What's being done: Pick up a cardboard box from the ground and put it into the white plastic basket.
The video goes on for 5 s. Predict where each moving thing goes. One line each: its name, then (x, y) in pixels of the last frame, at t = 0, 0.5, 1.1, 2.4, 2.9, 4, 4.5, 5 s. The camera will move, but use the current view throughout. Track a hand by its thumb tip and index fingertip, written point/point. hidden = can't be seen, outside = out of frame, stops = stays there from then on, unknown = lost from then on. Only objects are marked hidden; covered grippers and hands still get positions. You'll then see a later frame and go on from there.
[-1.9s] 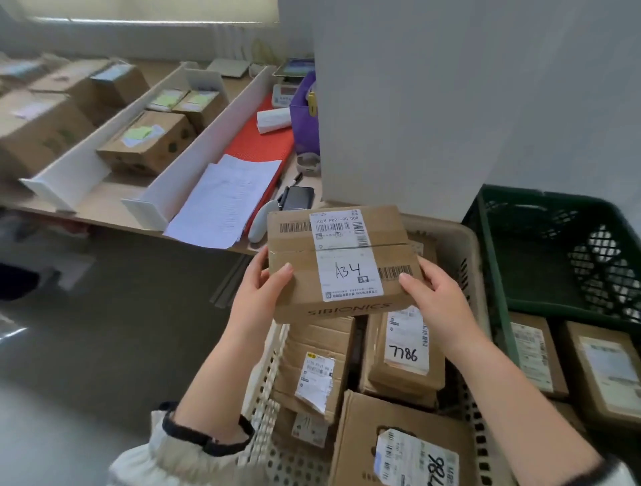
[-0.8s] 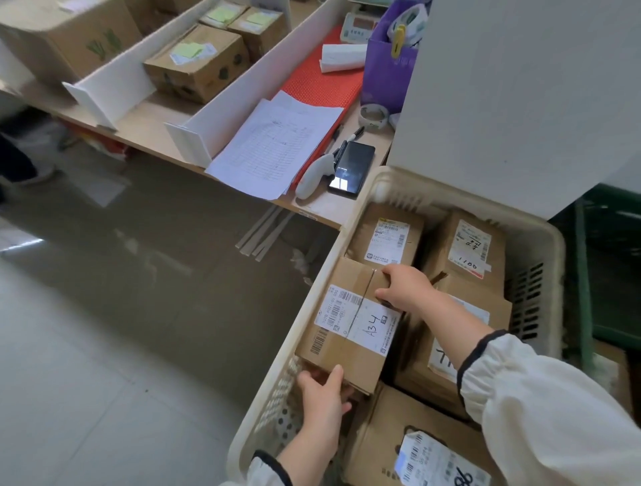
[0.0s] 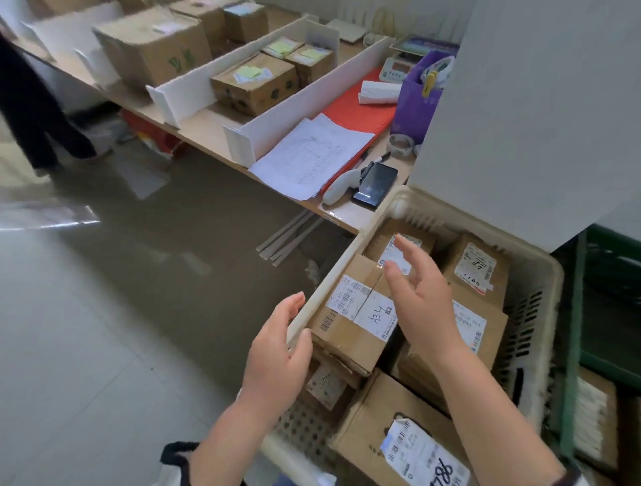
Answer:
left hand: (309, 326)/(311, 295) outside unknown
right hand: (385, 258)/(392, 228) outside unknown

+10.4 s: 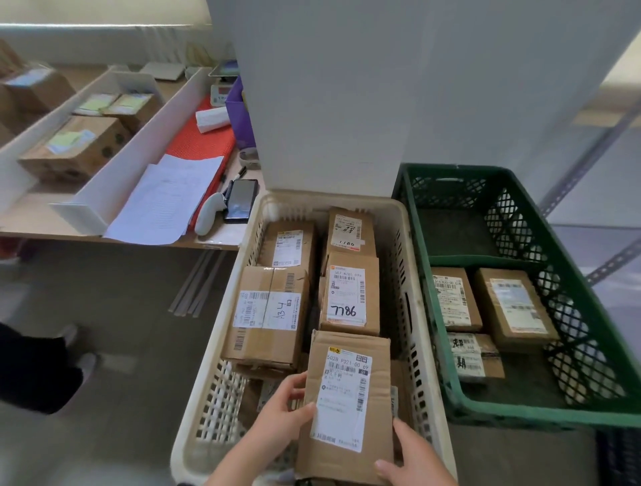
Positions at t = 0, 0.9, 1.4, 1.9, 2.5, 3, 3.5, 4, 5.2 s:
cardboard box with red tape and yellow-logo label: (348, 407) (353, 410) (358, 412) (361, 394) (357, 392) (369, 395) (364, 384) stops
left hand: (325, 404)/(316, 376) (310, 387)/(293, 397) (311, 384)/(322, 384) (323, 432)/(334, 423) (345, 423)/(361, 426) (367, 427)/(379, 445) (338, 295)/(328, 294) (342, 299)/(330, 295) (345, 259)/(349, 244)
right hand: (364, 453)/(374, 399) (377, 371)/(380, 389) (384, 396)/(373, 395) (368, 356)/(385, 368) (341, 357)/(338, 352) (353, 355)/(348, 342) (362, 304)/(366, 305) (370, 305)/(378, 299) (378, 262)/(368, 261)

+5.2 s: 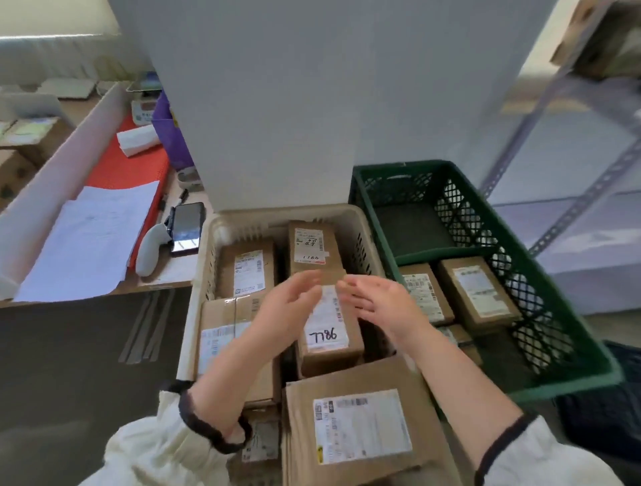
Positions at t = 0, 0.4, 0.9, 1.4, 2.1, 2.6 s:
left hand: (321, 285)/(321, 266) (457, 289)/(447, 290) (474, 341)/(459, 307) (468, 358)/(456, 321) (451, 349)/(436, 320) (464, 335)/(443, 305)
right hand: (355, 280)/(344, 280) (516, 306)/(514, 307) (481, 312)/(509, 284) (472, 312)/(507, 281) (460, 311)/(491, 279) (496, 303)/(493, 283)

